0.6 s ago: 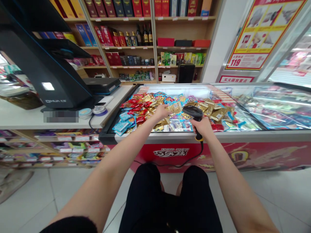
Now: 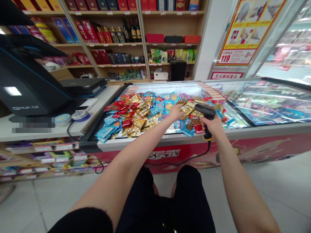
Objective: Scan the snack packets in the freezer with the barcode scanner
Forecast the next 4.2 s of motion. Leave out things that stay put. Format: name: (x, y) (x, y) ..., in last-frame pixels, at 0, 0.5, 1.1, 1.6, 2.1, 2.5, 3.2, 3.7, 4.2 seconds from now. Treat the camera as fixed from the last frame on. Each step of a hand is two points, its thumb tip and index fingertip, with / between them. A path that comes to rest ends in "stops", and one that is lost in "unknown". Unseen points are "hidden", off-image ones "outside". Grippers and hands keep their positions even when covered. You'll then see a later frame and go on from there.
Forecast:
black barcode scanner: (207, 111) (192, 113) (160, 120) (159, 120) (158, 121) (158, 121) (157, 120) (158, 121) (160, 120)
gold snack packet: (186, 109) (178, 116) stops
gold snack packet: hidden hidden hidden (125, 112) (126, 115) (127, 116) (139, 124) (143, 126) (142, 125)
left hand: (183, 113)/(183, 106) (167, 118)/(168, 112) (145, 129)/(142, 123) (126, 117)/(126, 106) unknown
right hand: (199, 118)/(203, 121) (186, 121)/(191, 123) (157, 128)/(162, 127) (156, 130)/(161, 128) (155, 130)/(159, 129) (156, 129)/(159, 129) (155, 129)/(158, 129) (156, 129)/(160, 128) (157, 129)/(162, 128)

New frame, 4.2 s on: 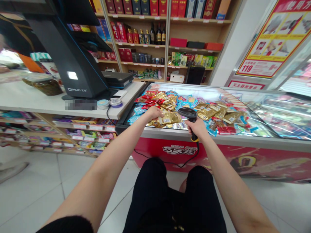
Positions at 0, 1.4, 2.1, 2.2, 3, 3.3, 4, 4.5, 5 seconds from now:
black barcode scanner: (189, 115) (187, 116) (228, 109) (231, 110) (202, 111) (190, 112) (192, 114) (194, 113) (193, 106)
gold snack packet: (168, 118) (172, 106) (207, 105) (210, 109) hidden hidden hidden hidden hidden
blue snack packet: hidden hidden hidden hidden (137, 113) (141, 114) (163, 118) (164, 114) (176, 101)
left hand: (165, 118)/(162, 116) (167, 109)/(166, 109) (207, 103)/(205, 103) (208, 105)/(207, 105) (159, 110)/(159, 107) (144, 118)/(137, 114) (163, 120)/(163, 112) (166, 113)/(160, 106) (177, 100)/(175, 97)
right hand: (184, 122)/(189, 122) (185, 124)/(187, 124) (218, 114)/(223, 117) (221, 115)/(225, 117) (194, 117)/(199, 119) (183, 119)/(189, 119) (185, 120)/(190, 120) (188, 119)/(192, 119) unknown

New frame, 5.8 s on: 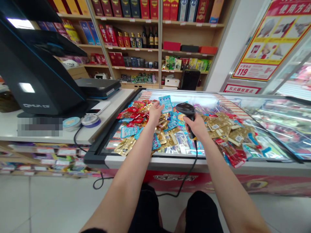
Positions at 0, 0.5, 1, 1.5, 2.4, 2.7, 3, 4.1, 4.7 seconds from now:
black barcode scanner: (187, 111) (183, 113) (183, 113) (183, 114) (192, 112) (212, 111) (235, 116) (244, 118) (196, 119)
blue snack packet: (166, 104) (166, 103) (167, 103) (166, 103) (170, 105) (188, 106) hidden hidden hidden
left hand: (166, 103)/(164, 101) (168, 103)/(164, 102) (168, 103)/(165, 102) (168, 104)/(165, 103) (172, 106)/(169, 105) (191, 106)/(185, 107) unknown
right hand: (182, 116)/(187, 117) (180, 120)/(183, 122) (180, 121)/(184, 124) (180, 122)/(184, 126) (187, 117)/(191, 120) (206, 115)/(210, 117) (226, 119)/(230, 121) (238, 120)/(237, 123) (191, 124)/(194, 128)

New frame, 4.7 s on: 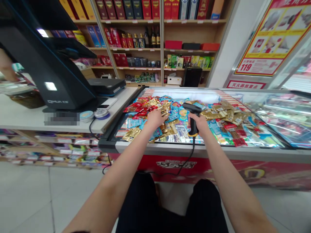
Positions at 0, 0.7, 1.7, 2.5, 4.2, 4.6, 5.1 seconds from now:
black barcode scanner: (193, 110) (187, 112) (180, 119) (187, 108) (212, 107) (198, 105) (185, 96)
gold snack packet: (165, 109) (163, 107) (168, 109) (178, 98) (187, 103) hidden hidden
left hand: (167, 116)/(162, 114) (159, 104)/(162, 108) (167, 109)/(164, 109) (175, 98)/(172, 98) (192, 107)/(192, 106) (161, 103)/(163, 103) (162, 109)/(160, 107)
right hand: (188, 114)/(191, 118) (184, 116)/(186, 119) (179, 128)/(181, 125) (186, 115)/(188, 114) (206, 114)/(210, 114) (193, 112)/(197, 113) (181, 102)/(185, 105)

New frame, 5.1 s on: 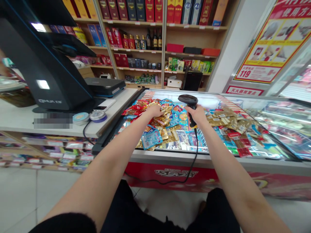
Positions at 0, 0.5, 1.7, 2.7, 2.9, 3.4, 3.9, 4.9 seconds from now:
black barcode scanner: (189, 102) (190, 103) (182, 99) (183, 105) (183, 105) (192, 100) (220, 98) (192, 101)
gold snack packet: (155, 106) (156, 105) (168, 99) (172, 96) (172, 96) (175, 97) (206, 112) hidden
left hand: (163, 113)/(161, 111) (164, 110)/(156, 109) (162, 99)/(163, 99) (168, 98)/(167, 95) (168, 98)/(167, 95) (170, 100)/(171, 97) (206, 105)/(207, 105) (177, 111)/(175, 111)
right hand: (184, 108)/(188, 110) (184, 108)/(188, 112) (180, 106)/(183, 105) (183, 112)/(183, 110) (183, 112)/(184, 110) (189, 107)/(191, 107) (213, 104)/(215, 105) (189, 108)/(190, 108)

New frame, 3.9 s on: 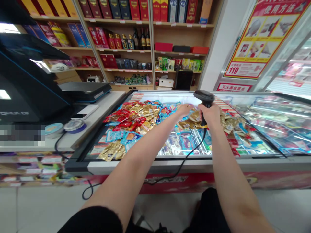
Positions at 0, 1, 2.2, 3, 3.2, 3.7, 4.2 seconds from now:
black barcode scanner: (205, 99) (178, 104) (166, 109) (165, 110) (165, 110) (180, 108) (211, 108)
blue snack packet: hidden (163, 112) (146, 108) (146, 107) (147, 107) (156, 108) (197, 118)
left hand: (193, 106)/(194, 106) (165, 114)/(163, 114) (147, 110)/(146, 105) (147, 109)/(146, 107) (147, 109)/(147, 107) (155, 109)/(155, 107) (194, 114)/(194, 112)
right hand: (199, 106)/(201, 107) (175, 111)/(176, 111) (164, 117)/(166, 118) (163, 119)/(166, 120) (163, 119)/(166, 120) (175, 115)/(180, 117) (204, 113)/(208, 115)

